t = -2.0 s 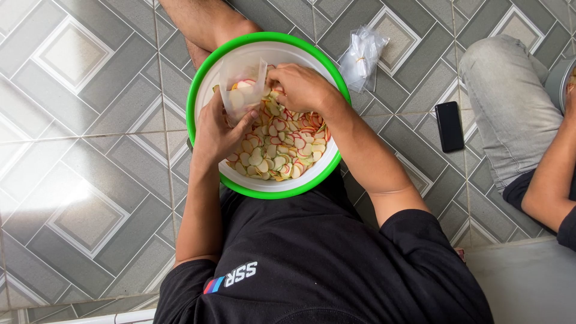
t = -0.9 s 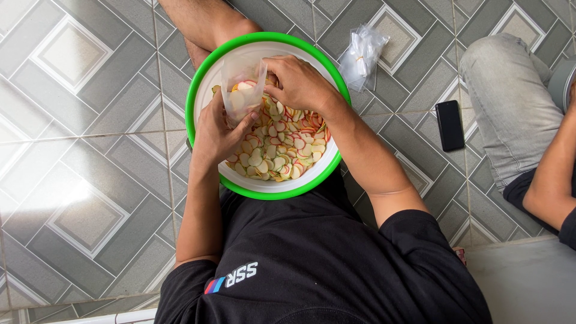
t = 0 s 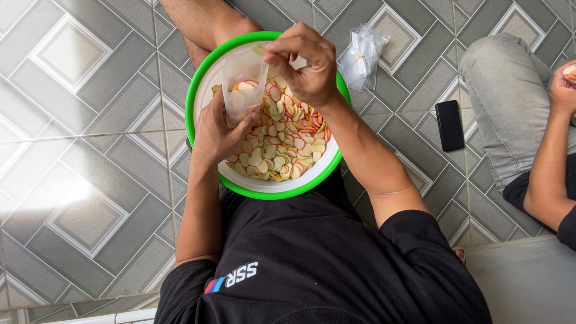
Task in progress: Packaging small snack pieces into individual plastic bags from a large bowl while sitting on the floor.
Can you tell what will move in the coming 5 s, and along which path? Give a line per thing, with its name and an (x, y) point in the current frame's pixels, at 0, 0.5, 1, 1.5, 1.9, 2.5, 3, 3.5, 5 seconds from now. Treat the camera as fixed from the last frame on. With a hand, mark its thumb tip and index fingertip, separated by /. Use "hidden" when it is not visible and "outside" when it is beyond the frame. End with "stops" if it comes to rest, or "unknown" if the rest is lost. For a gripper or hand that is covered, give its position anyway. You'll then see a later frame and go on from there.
handful of round snack chips: hidden hidden hidden hidden hidden (277, 65) (257, 58) hidden hidden
right hand: (263, 58)/(267, 54) (262, 59)/(269, 50) (273, 67)/(260, 57) (281, 106)/(273, 101) (279, 93)/(274, 94) (268, 67)/(266, 63) (264, 66)/(270, 60) (259, 73)/(254, 69) (274, 79)/(278, 77)

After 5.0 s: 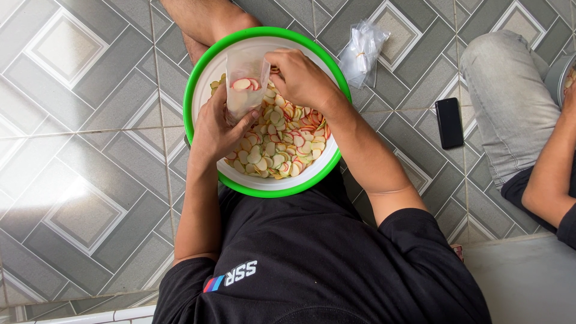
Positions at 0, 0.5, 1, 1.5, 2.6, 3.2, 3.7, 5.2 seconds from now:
clear plastic snack bag: (246, 84) (248, 84) (247, 82) (249, 85) (259, 96) (257, 93) (238, 84) (244, 85)
handful of round snack chips: hidden (265, 67) (264, 40) (269, 67) (266, 88) hidden hidden hidden
left hand: (255, 115)/(242, 88) (256, 114)/(243, 92) (255, 113)/(243, 88) (255, 116)/(244, 93) (260, 126)/(251, 91) (259, 123)/(248, 90) (251, 109)/(237, 87) (253, 113)/(240, 90)
right hand: (275, 75)/(279, 73) (273, 68)/(265, 60) (266, 42)/(266, 36) (262, 62)/(264, 54) (264, 78)/(263, 76) (276, 81)/(259, 66) (274, 73)/(260, 60) (283, 87)/(270, 82)

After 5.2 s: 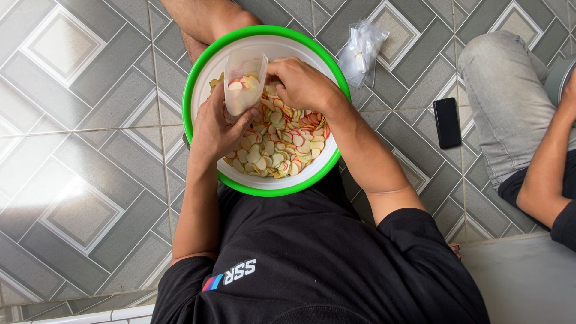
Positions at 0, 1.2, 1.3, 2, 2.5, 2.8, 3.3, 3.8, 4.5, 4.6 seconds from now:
right hand: (283, 86)/(270, 81) (259, 70)/(261, 68) (261, 69)/(263, 66) (277, 49)/(266, 41) (281, 102)/(269, 82) (279, 103)/(275, 98) (281, 101)/(274, 99) (276, 89)/(270, 88) (275, 86)/(274, 86) (275, 79)/(272, 79)

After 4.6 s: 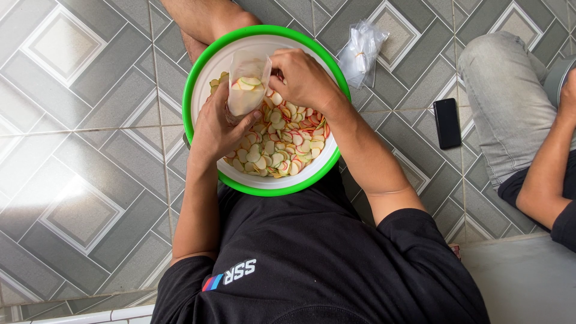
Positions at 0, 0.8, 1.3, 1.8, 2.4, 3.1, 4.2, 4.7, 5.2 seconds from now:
handful of round snack chips: hidden (264, 56) (253, 80) hidden hidden hidden hidden hidden hidden
right hand: (274, 78)/(272, 79) (266, 66)/(260, 61) (262, 74)/(254, 75) (277, 63)/(262, 54) (281, 101)/(276, 97) (282, 83)/(271, 78) (279, 110)/(271, 101) (282, 105)/(276, 105) (277, 94)/(270, 95)

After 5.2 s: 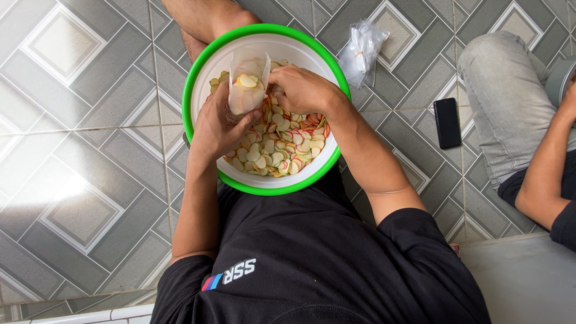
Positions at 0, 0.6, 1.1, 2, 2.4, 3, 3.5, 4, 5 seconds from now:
handful of round snack chips: hidden hidden hidden hidden hidden (274, 63) (259, 84) (259, 84) (255, 86)
right hand: (277, 93)/(270, 95) (286, 95)/(275, 98) (283, 96)/(280, 107) (283, 81)/(270, 80) (271, 81)/(268, 90) (280, 58)/(265, 55) (289, 72)/(255, 47) (279, 83)/(265, 83) (279, 80)/(274, 75)

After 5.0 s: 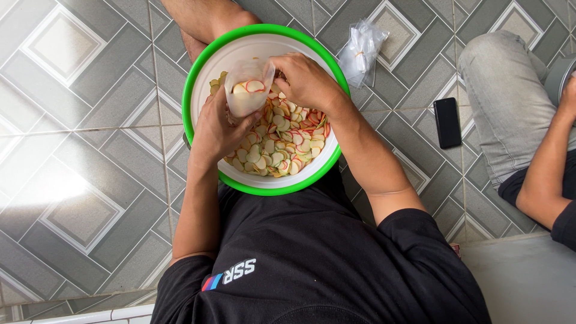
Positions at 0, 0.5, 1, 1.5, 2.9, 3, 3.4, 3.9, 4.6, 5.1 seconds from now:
handful of round snack chips: hidden (272, 48) (267, 71) hidden hidden hidden hidden hidden hidden hidden
left hand: (257, 117)/(243, 90) (256, 118)/(244, 86) (257, 120)/(244, 89) (256, 116)/(243, 83) (263, 104)/(242, 88) (262, 104)/(243, 90) (261, 106)/(241, 90) (260, 109)/(241, 91) stops
right hand: (279, 80)/(274, 75) (277, 48)/(272, 48) (265, 72)/(260, 66) (282, 63)/(261, 51) (255, 77)/(254, 68) (256, 76)/(254, 67) (260, 81)/(253, 70) (264, 80)/(263, 76) (256, 47)/(244, 47) (265, 71)/(255, 65)

